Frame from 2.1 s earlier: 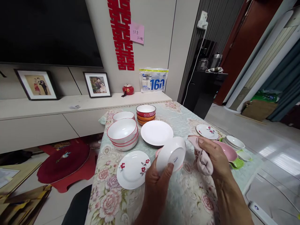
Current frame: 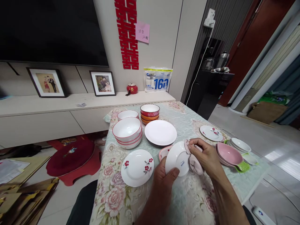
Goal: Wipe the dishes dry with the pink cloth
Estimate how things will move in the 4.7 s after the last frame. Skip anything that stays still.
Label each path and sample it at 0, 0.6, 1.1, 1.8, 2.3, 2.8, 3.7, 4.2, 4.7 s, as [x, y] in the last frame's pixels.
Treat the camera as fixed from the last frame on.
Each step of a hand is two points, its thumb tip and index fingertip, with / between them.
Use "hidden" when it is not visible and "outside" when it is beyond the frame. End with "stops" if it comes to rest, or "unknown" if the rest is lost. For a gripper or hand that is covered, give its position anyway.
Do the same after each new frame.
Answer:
small white plate with red flowers: [178, 160] [175, 159] [173, 161] [170, 158] [180, 165] [175, 159] [175, 164] [174, 166] [178, 164]
pink cloth: [195, 162] [185, 168] [185, 175] [185, 169] [197, 171] [173, 164] [190, 173] [188, 175] [198, 170]
left hand: [181, 167]/[178, 152] [182, 168]/[177, 150] [176, 160]/[178, 154] [168, 156]/[166, 143] [178, 165]/[176, 148] [185, 170]/[185, 164] [184, 171]/[184, 161] [185, 172]/[184, 161] [180, 167]/[173, 148]
right hand: [188, 144]/[189, 146] [178, 155]/[177, 157] [178, 155]/[177, 160] [179, 148]/[180, 149] [186, 149]/[187, 151] [174, 156]/[173, 158] [183, 148]/[183, 150] [179, 153]/[179, 155] [187, 147]/[190, 148]

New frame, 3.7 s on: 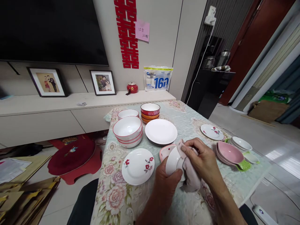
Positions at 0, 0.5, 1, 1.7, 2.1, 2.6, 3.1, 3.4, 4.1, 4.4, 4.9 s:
small white plate with red flowers: [176, 162] [175, 165] [179, 163] [175, 166] [177, 165] [173, 163] [170, 162] [170, 162] [170, 162] [170, 163] [176, 162]
pink cloth: [191, 172] [188, 173] [198, 168] [172, 166] [191, 172] [190, 173] [187, 181] [183, 188] [186, 189] [182, 189] [192, 176]
left hand: [185, 170]/[184, 160] [186, 171]/[185, 160] [180, 166]/[174, 147] [186, 171]/[185, 170] [184, 172]/[186, 163] [177, 161]/[175, 150] [162, 153]/[171, 153] [173, 159]/[172, 156] [171, 159]/[173, 156] [169, 156]/[174, 158] [175, 161]/[175, 147]
right hand: [183, 147]/[184, 149] [179, 151]/[179, 154] [188, 145]/[190, 147] [175, 156]/[175, 161] [181, 148]/[182, 151] [182, 144]/[183, 147] [178, 151]/[177, 155] [173, 158]/[172, 163] [180, 153]/[179, 157] [173, 155]/[171, 159] [186, 145]/[186, 147]

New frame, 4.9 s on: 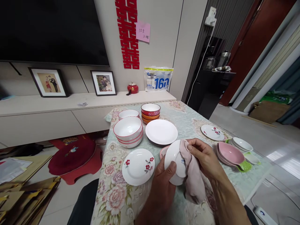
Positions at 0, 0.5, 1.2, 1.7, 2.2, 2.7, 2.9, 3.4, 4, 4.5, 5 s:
small white plate with red flowers: [177, 162] [175, 167] [176, 165] [176, 165] [174, 163] [172, 160] [172, 162] [172, 158] [176, 164] stops
pink cloth: [194, 176] [175, 163] [189, 174] [185, 158] [186, 168] [188, 179] [186, 171] [196, 173] [183, 162] [195, 174] [195, 179]
left hand: [176, 161]/[176, 147] [186, 170]/[186, 163] [185, 171]/[185, 166] [187, 172]/[187, 165] unknown
right hand: [187, 145]/[187, 147] [177, 153]/[175, 155] [183, 149]/[181, 151] [190, 153]/[191, 134] unknown

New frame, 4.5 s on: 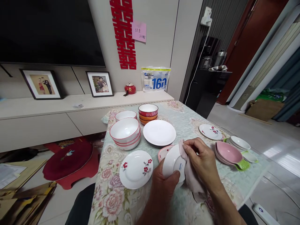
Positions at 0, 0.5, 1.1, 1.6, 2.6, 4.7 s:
small white plate with red flowers: [175, 164] [174, 164] [174, 166] [173, 167] [167, 161] hidden
pink cloth: [193, 176] [193, 181] [194, 177] [189, 181] [188, 175] [180, 190]
left hand: [182, 173]/[181, 159] [180, 170]/[177, 157] [181, 168]/[177, 151] [183, 173]/[183, 167] [171, 161]/[166, 148] unknown
right hand: [185, 145]/[184, 146] [182, 145]/[181, 146] [181, 147]/[181, 149] [180, 150]/[178, 151] [182, 145]/[181, 147] [171, 159]/[169, 164]

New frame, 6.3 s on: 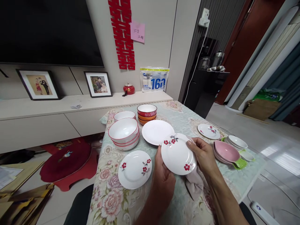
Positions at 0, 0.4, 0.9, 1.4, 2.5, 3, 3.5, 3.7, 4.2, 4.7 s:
small white plate with red flowers: [179, 154] [172, 154] [177, 160] [179, 158] [174, 155] [177, 162] [168, 151] [174, 155] [179, 163] [175, 156]
pink cloth: [195, 182] [194, 180] [193, 177] [190, 187] [195, 192] [190, 187] [190, 185] [192, 180] [194, 173] [194, 173]
left hand: [177, 171]/[162, 144] [172, 162]/[162, 146] [180, 168]/[171, 147] [182, 170]/[177, 152] [171, 160]/[169, 145] [176, 162]/[175, 150] [162, 156]/[159, 143] [168, 157]/[165, 145] [176, 163]/[175, 149] [172, 160]/[169, 149]
right hand: [186, 141]/[187, 142] [183, 141]/[182, 145] [184, 144]/[182, 144] [169, 163]/[166, 168] [173, 165]/[174, 171] [177, 148]/[174, 149] [179, 155]/[175, 158] [186, 144]/[183, 144] [184, 143]/[181, 143] [183, 146]/[183, 145]

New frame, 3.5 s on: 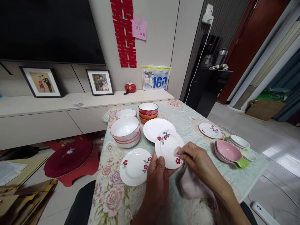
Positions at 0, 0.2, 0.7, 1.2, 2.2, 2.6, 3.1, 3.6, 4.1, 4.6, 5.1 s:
small white plate with red flowers: [170, 149] [175, 154] [181, 161] [176, 155] [165, 154] [174, 165] [159, 154] [154, 150] [161, 152] [163, 151] [171, 153]
pink cloth: [191, 184] [194, 178] [195, 172] [195, 172] [186, 172] [194, 173] [187, 176] [182, 174] [211, 186] [183, 177] [190, 184]
left hand: [164, 154]/[160, 141] [169, 156]/[166, 144] [178, 162]/[176, 147] [174, 158]/[170, 148] [162, 152]/[156, 144] [171, 156]/[170, 149] [153, 150]/[147, 144] [147, 147]/[145, 140] [152, 148]/[156, 141] [155, 150]/[155, 140] [161, 152]/[163, 142]
right hand: [180, 154]/[177, 156] [187, 143]/[184, 142] [185, 142]/[183, 142] [184, 144]/[185, 144] [177, 146]/[172, 138] [182, 148]/[176, 141] [173, 154]/[168, 150] [178, 147]/[173, 140] [167, 167]/[163, 164] [186, 159]/[186, 147] [183, 153]/[185, 159]

